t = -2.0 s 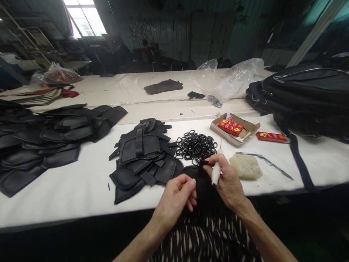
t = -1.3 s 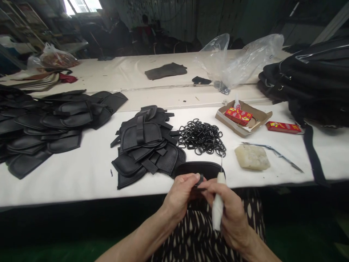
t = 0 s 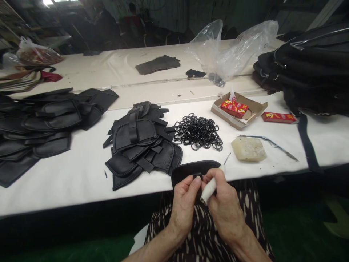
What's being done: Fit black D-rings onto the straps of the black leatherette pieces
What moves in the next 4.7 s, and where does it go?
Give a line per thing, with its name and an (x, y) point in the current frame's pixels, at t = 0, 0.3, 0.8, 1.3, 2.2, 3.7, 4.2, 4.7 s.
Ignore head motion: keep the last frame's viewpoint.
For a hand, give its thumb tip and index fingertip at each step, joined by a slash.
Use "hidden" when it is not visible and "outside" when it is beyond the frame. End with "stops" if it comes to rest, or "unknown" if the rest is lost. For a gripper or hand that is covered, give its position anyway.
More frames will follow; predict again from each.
white-handled awl: (212, 186) (210, 184) (216, 188) (218, 188) (216, 189) (231, 184) (230, 170) (222, 159)
black leatherette piece with strap: (196, 174) (197, 174) (197, 174) (199, 176) (197, 179) (198, 180) (198, 167) (198, 159)
black D-ring: (198, 180) (199, 180) (198, 182) (202, 180) (199, 185) (195, 195) (196, 181) (196, 172)
left hand: (201, 178)/(205, 186) (200, 178)/(204, 186) (199, 174)/(205, 183) (203, 178)/(207, 191) (203, 183)/(203, 191) (200, 179)/(202, 184) (201, 166)/(202, 170) (201, 160)/(202, 163)
right hand: (204, 184)/(205, 181) (208, 183)/(205, 183) (207, 182)/(207, 180) (210, 181)/(212, 181) (205, 185)/(209, 185) (218, 175)/(219, 173) (218, 162)/(221, 161) (216, 154)/(218, 156)

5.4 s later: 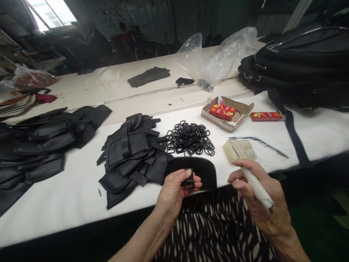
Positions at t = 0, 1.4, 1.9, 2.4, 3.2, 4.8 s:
white-handled awl: (254, 183) (276, 166) (286, 181) (238, 179) (234, 186) hidden
black leatherette piece with strap: (192, 172) (192, 166) (194, 168) (194, 168) (192, 169) (143, 158)
black D-ring: (188, 184) (191, 176) (194, 178) (194, 180) (190, 179) hidden
left hand: (192, 171)/(194, 174) (191, 168)/(193, 166) (193, 169)/(196, 170) (193, 170)/(198, 171) (193, 170)/(194, 173) (130, 158)/(142, 157)
right hand: (234, 179)/(234, 165) (256, 153)/(255, 162) (260, 166)/(255, 168) (222, 169)/(220, 175) (218, 182)/(219, 181) unknown

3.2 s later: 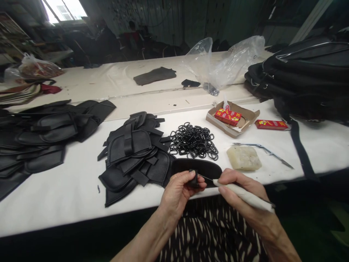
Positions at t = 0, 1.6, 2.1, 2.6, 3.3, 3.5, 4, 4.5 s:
white-handled awl: (241, 194) hidden hidden (222, 212) (219, 175) (216, 171) (216, 170) (200, 178)
black leatherette piece with strap: (196, 172) (149, 157) hidden hidden hidden hidden hidden hidden
black leatherette piece with strap: (129, 144) (129, 144) (128, 146) (134, 137) (152, 182) (187, 189) (193, 192) (192, 194)
black D-ring: hidden hidden hidden hidden hidden hidden (205, 156) (192, 163)
left hand: (197, 173)/(199, 176) (135, 156)/(148, 156) (114, 151)/(115, 147) (131, 130)/(126, 132) (143, 159)/(141, 164) (183, 169)/(184, 176) (191, 169)/(191, 178) (193, 171)/(194, 182)

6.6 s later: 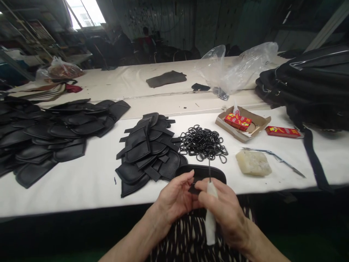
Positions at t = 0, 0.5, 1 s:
white-handled awl: (211, 207) (221, 212) (216, 198)
black D-ring: (194, 189) (201, 187) (202, 186)
left hand: (193, 173)/(202, 183) (202, 176)/(209, 181) (198, 176)/(209, 180)
right hand: (205, 196)/(198, 205) (210, 200)/(205, 198) (207, 188)/(210, 187)

